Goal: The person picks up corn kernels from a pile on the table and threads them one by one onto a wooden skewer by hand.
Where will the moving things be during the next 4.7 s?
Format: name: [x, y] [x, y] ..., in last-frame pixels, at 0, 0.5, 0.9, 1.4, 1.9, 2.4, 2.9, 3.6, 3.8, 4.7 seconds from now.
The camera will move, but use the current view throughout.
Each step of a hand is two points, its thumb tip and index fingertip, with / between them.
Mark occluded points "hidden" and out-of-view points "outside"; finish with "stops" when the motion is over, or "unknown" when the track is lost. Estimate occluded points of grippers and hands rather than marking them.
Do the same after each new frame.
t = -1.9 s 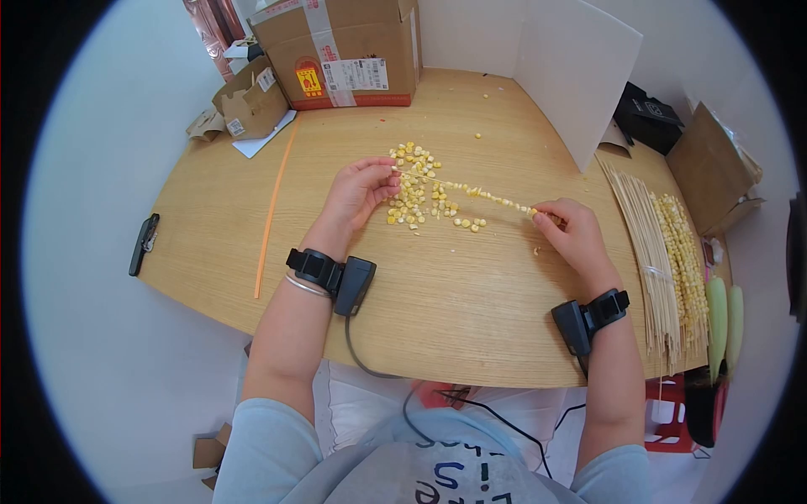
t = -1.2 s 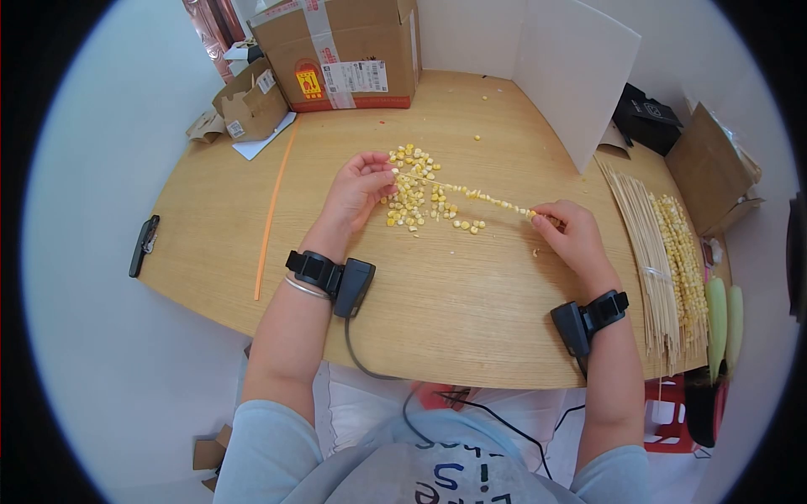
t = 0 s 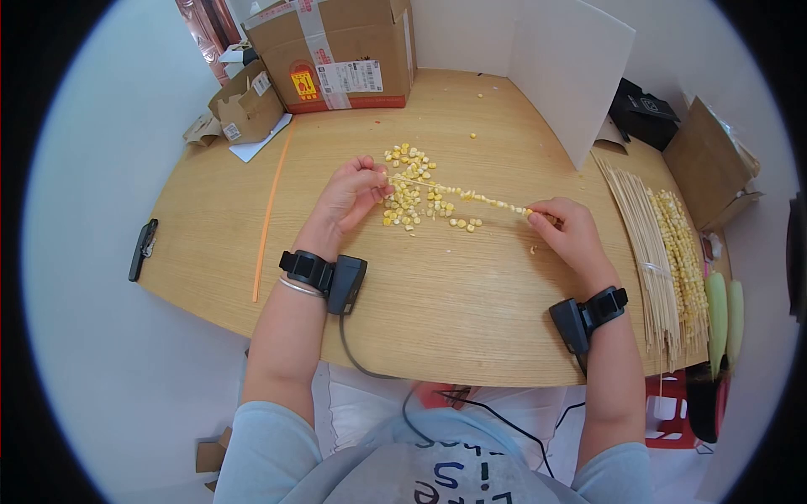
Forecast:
pale yellow corn kernel: [385, 174] [385, 171] [388, 174] [388, 169] [389, 163] stops

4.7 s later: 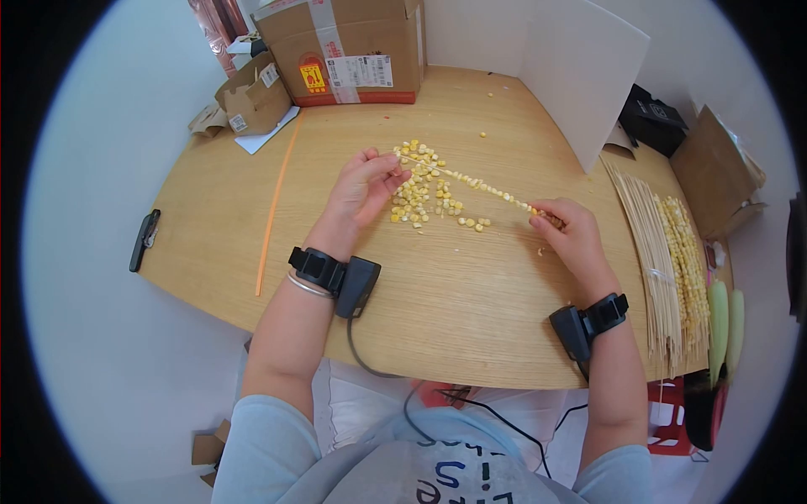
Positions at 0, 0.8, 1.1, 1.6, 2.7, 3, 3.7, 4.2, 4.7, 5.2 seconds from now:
wooden skewer threaded with corn kernels: [480, 185] [478, 188] [479, 184] [473, 188] [510, 171] [512, 173] [510, 173] stops
left hand: [394, 158]/[381, 156] [392, 159]/[380, 157] [391, 157]/[381, 161] [395, 162]/[385, 162] [431, 198]/[426, 167] [426, 199]/[422, 154] [383, 183]/[368, 132] [389, 175]/[377, 144] [396, 188]/[394, 151] [390, 177]/[385, 150]
right hand: [534, 220]/[535, 208] [530, 222]/[529, 212] [532, 220]/[532, 207] [529, 223]/[527, 209] [555, 209]/[556, 201] stops

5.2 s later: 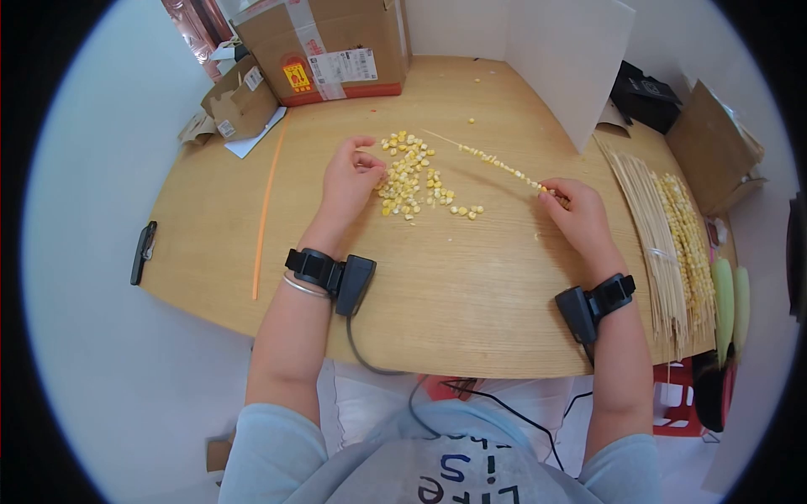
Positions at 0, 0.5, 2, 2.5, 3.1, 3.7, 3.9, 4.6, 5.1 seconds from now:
wooden skewer threaded with corn kernels: [497, 163] [496, 163] [502, 171] [495, 169] [495, 170] [492, 172] [486, 170] [484, 171] [468, 186]
pale yellow corn kernel: hidden hidden hidden hidden [368, 197] [368, 193] [368, 187] [366, 166] [382, 170]
left hand: [379, 170]/[372, 143] [388, 168]/[373, 141] [367, 156]/[366, 147] [367, 181]/[360, 169] [364, 195]/[361, 185] [360, 191]/[360, 190] [366, 193]/[362, 194] [362, 170]/[366, 163] [376, 170]/[380, 163]
right hand: [545, 195]/[546, 187] [545, 195]/[546, 187] [545, 200]/[543, 195] [541, 201]/[539, 193] [541, 200]/[539, 193] [538, 202]/[538, 192] [536, 204]/[536, 195] [532, 203]/[533, 194] [522, 212]/[522, 201]

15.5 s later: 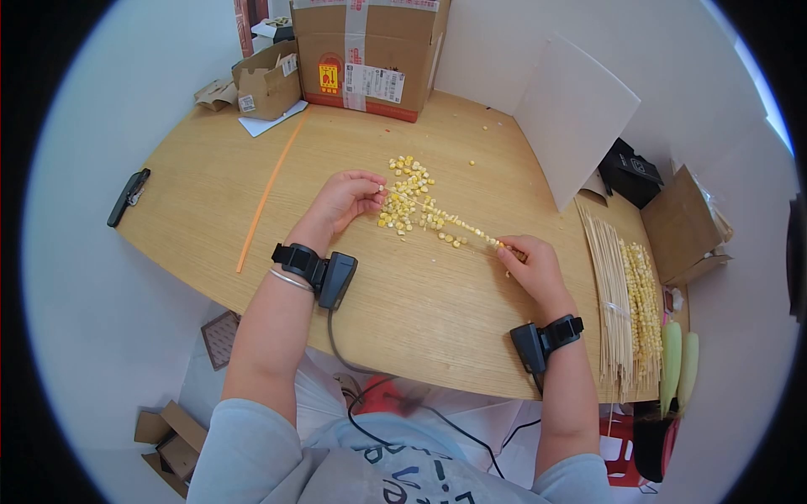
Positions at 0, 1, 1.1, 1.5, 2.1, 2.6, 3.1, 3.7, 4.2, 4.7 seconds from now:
pale yellow corn kernel: [381, 188] [382, 190] [382, 190] [383, 188] [384, 198] [382, 197] [381, 198] [384, 202] stops
left hand: [376, 183]/[383, 180] [378, 185]/[377, 178] [379, 187]/[376, 178] [379, 188]/[375, 175] [380, 195]/[376, 183] [380, 195]/[374, 183] [380, 196]/[374, 184] [381, 199]/[374, 187] [382, 204]/[376, 190] [384, 206]/[377, 191]

